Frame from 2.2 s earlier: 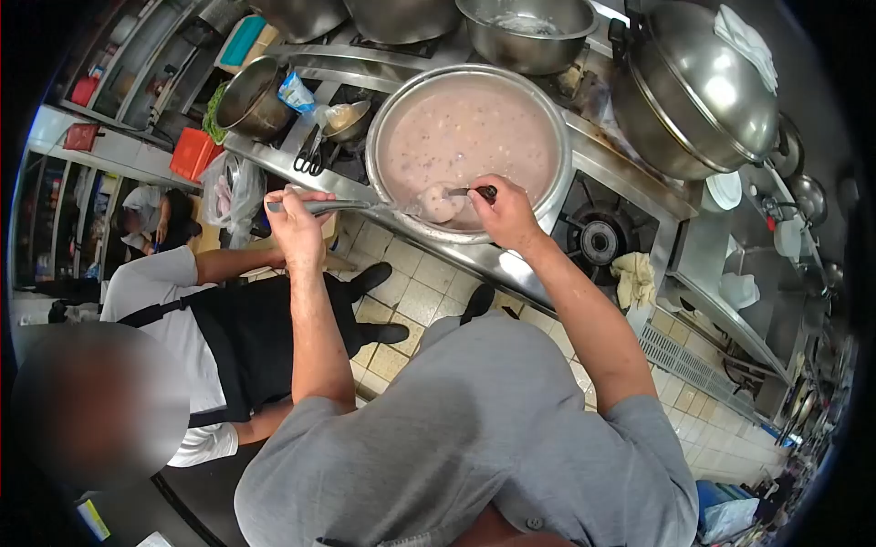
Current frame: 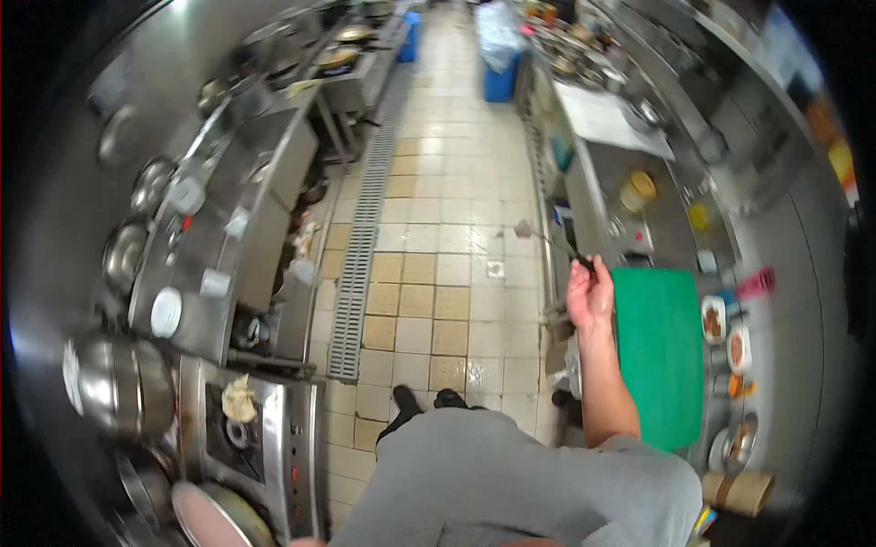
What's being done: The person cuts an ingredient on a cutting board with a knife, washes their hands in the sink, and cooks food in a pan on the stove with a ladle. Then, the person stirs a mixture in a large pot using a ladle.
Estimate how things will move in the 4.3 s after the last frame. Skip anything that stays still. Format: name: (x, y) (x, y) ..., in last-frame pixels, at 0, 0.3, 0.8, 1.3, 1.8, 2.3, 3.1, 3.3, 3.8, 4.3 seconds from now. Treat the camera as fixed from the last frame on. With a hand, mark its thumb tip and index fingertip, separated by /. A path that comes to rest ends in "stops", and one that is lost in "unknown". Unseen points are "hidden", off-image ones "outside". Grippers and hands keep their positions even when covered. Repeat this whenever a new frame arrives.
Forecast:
small black-handled knife: (563, 249) (630, 260) (640, 253) (669, 258) (671, 262) (662, 295) (659, 298) (659, 268) (669, 225) (682, 220)
small purple food chunk: (523, 228) (567, 224) (624, 220) (657, 229) (667, 242) (666, 284) stops
left hand: (295, 539)/(290, 543) (359, 324)/(358, 321) (558, 11)/outside (640, 68)/(645, 64) (659, 209)/(671, 207) (665, 279)/(671, 283) (685, 206)/(688, 197) (676, 207)/(670, 203) (686, 198)/(680, 194) (699, 216)/(695, 216)
right hand: (597, 258)/(591, 261) (644, 262)/(637, 260) (658, 274)/(653, 269) (682, 273)/(678, 267) (677, 270)/(676, 271) (660, 299)/(662, 302) (654, 294)/(655, 292) (656, 266)/(655, 267) (668, 225)/(671, 230) (677, 215)/(679, 221)

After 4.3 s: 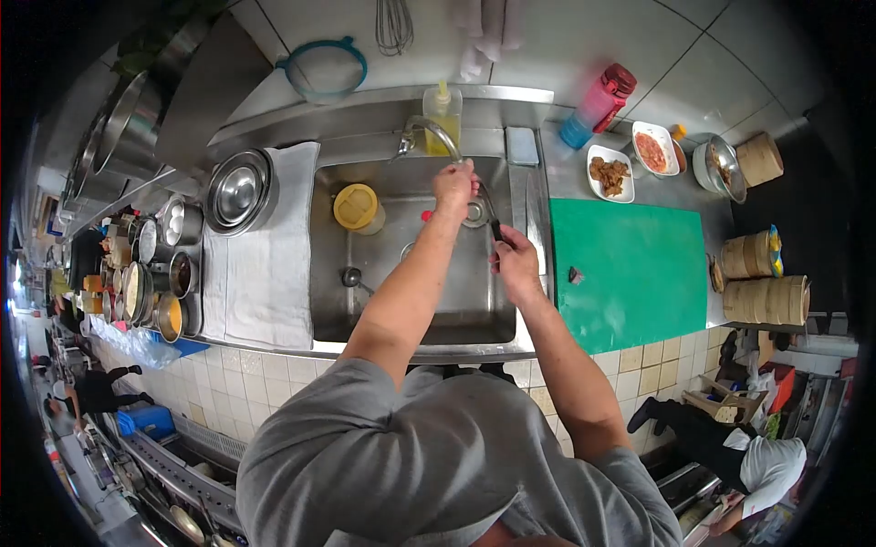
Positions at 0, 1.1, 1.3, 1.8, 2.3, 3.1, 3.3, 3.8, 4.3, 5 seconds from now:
small black-handled knife: (493, 219) (624, 318) (609, 305) (588, 293) (582, 296) (612, 280) (614, 276) (618, 293) stops
small purple food chunk: (575, 275) (575, 275) (575, 277) (581, 282) (582, 282) (581, 292) (582, 292) (581, 290) (587, 285) hidden
left hand: (471, 161)/(468, 168) (565, 284)/(561, 267) (589, 287)/(587, 276) (592, 293)/(594, 289) (591, 292)/(592, 288) (590, 301)/(598, 280) (591, 302)/(598, 283) (587, 301)/(589, 292) (586, 307)/(592, 291) (595, 279)/(596, 271)
right hand: (498, 242)/(498, 229) (639, 348)/(640, 335) (626, 323)/(629, 308) (615, 328)/(615, 310) (611, 338)/(609, 313) (639, 313)/(643, 300) (627, 312)/(630, 303) (609, 317)/(611, 308) (643, 380)/(631, 380) (663, 545)/(662, 544)

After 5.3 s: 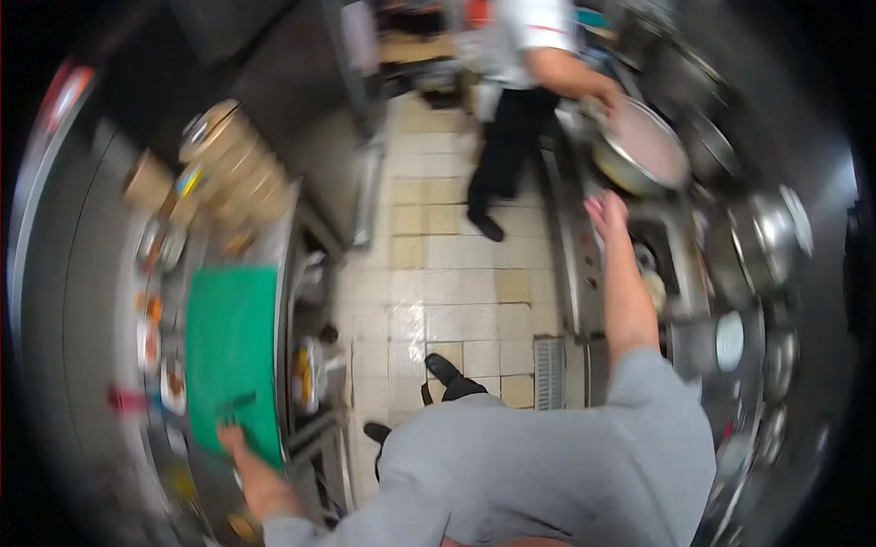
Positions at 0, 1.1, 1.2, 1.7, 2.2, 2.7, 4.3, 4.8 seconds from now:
left hand: (232, 420)/(222, 415) (260, 404)/(239, 399) (288, 384)/(265, 370) (319, 346)/(298, 325) (293, 370)/(270, 358) (240, 508)/(235, 513) (206, 496)/(204, 490) (206, 507)/(203, 501)
right hand: (604, 191)/(598, 191) (619, 195)/(623, 190) (614, 189)/(617, 185) (609, 189)/(614, 188) (599, 206)/(602, 210) (585, 208)/(584, 207) (211, 489)/(214, 488) (239, 492)/(237, 493)

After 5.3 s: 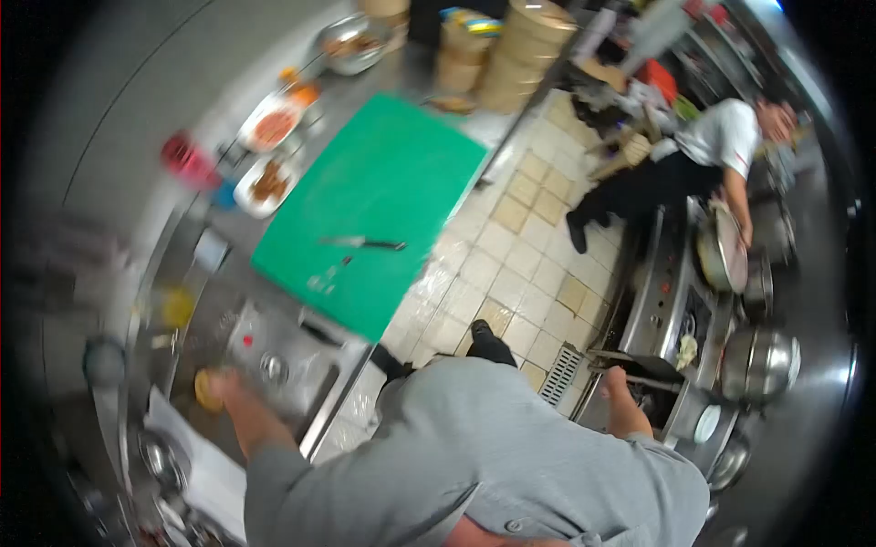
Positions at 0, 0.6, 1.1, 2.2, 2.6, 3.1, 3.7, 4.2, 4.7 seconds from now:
small purple food chunk: (346, 260) (346, 260) (346, 260) hidden (265, 339) hidden hidden hidden hidden
metal faucet handle: hidden hidden hidden (166, 362) (166, 362) hidden hidden (174, 342) (174, 339)
left hand: (225, 374)/(215, 371) (329, 384)/(324, 386) (324, 467)/(328, 469) (213, 474)/(221, 447) unknown
right hand: (604, 379)/(606, 372) (701, 289)/(701, 287) (573, 260)/(570, 246) (346, 254)/(345, 249) (260, 357)/(253, 353) outside outside (174, 353)/(182, 345) (210, 341)/(211, 339)

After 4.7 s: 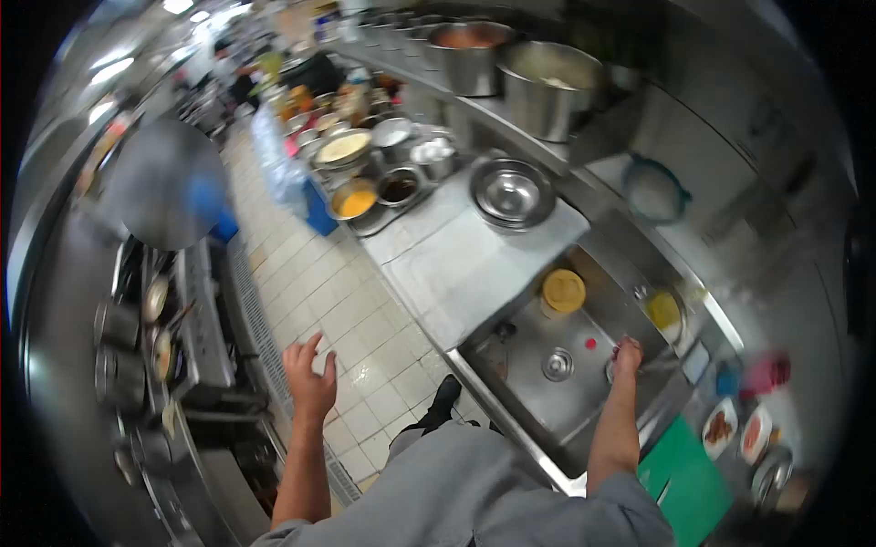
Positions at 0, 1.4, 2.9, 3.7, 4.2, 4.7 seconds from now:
small black-handled knife: (664, 492) (673, 513) (639, 537) (667, 546) stops
large chef's knife: (623, 451) (623, 451) (623, 451) (632, 446) (605, 515) (593, 539)
left hand: (330, 355)/(321, 335) (663, 337)/(657, 341) (632, 284)/(636, 304) (669, 345)/(666, 348) (555, 366)/(553, 363) (519, 370)/(518, 368)
right hand: (623, 332)/(624, 332) (657, 536)/(661, 535) outside (605, 477)/(621, 472) (568, 546)/(572, 546) outside

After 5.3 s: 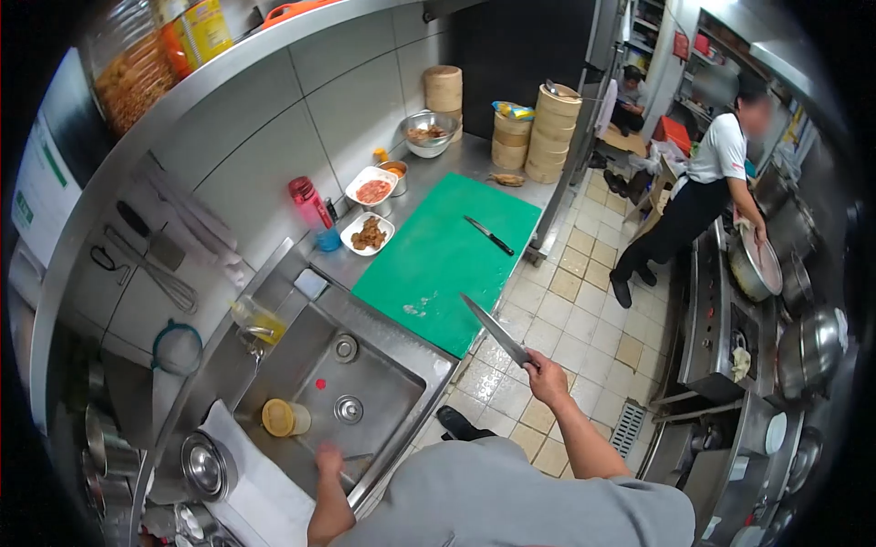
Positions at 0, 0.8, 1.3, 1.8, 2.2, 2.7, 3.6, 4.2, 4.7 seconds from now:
large chef's knife: (500, 334) (515, 337) (512, 337) (504, 340) (504, 341) (504, 341) (504, 341) (504, 343) (515, 317)
left hand: (335, 444)/(332, 441) (272, 362)/(258, 358) (369, 441)/(366, 440) (361, 450)/(361, 453) (364, 443)/(364, 445) (364, 449)/(364, 451) (363, 452)/(364, 452) (364, 449)/(365, 453) (304, 393)/(308, 390)

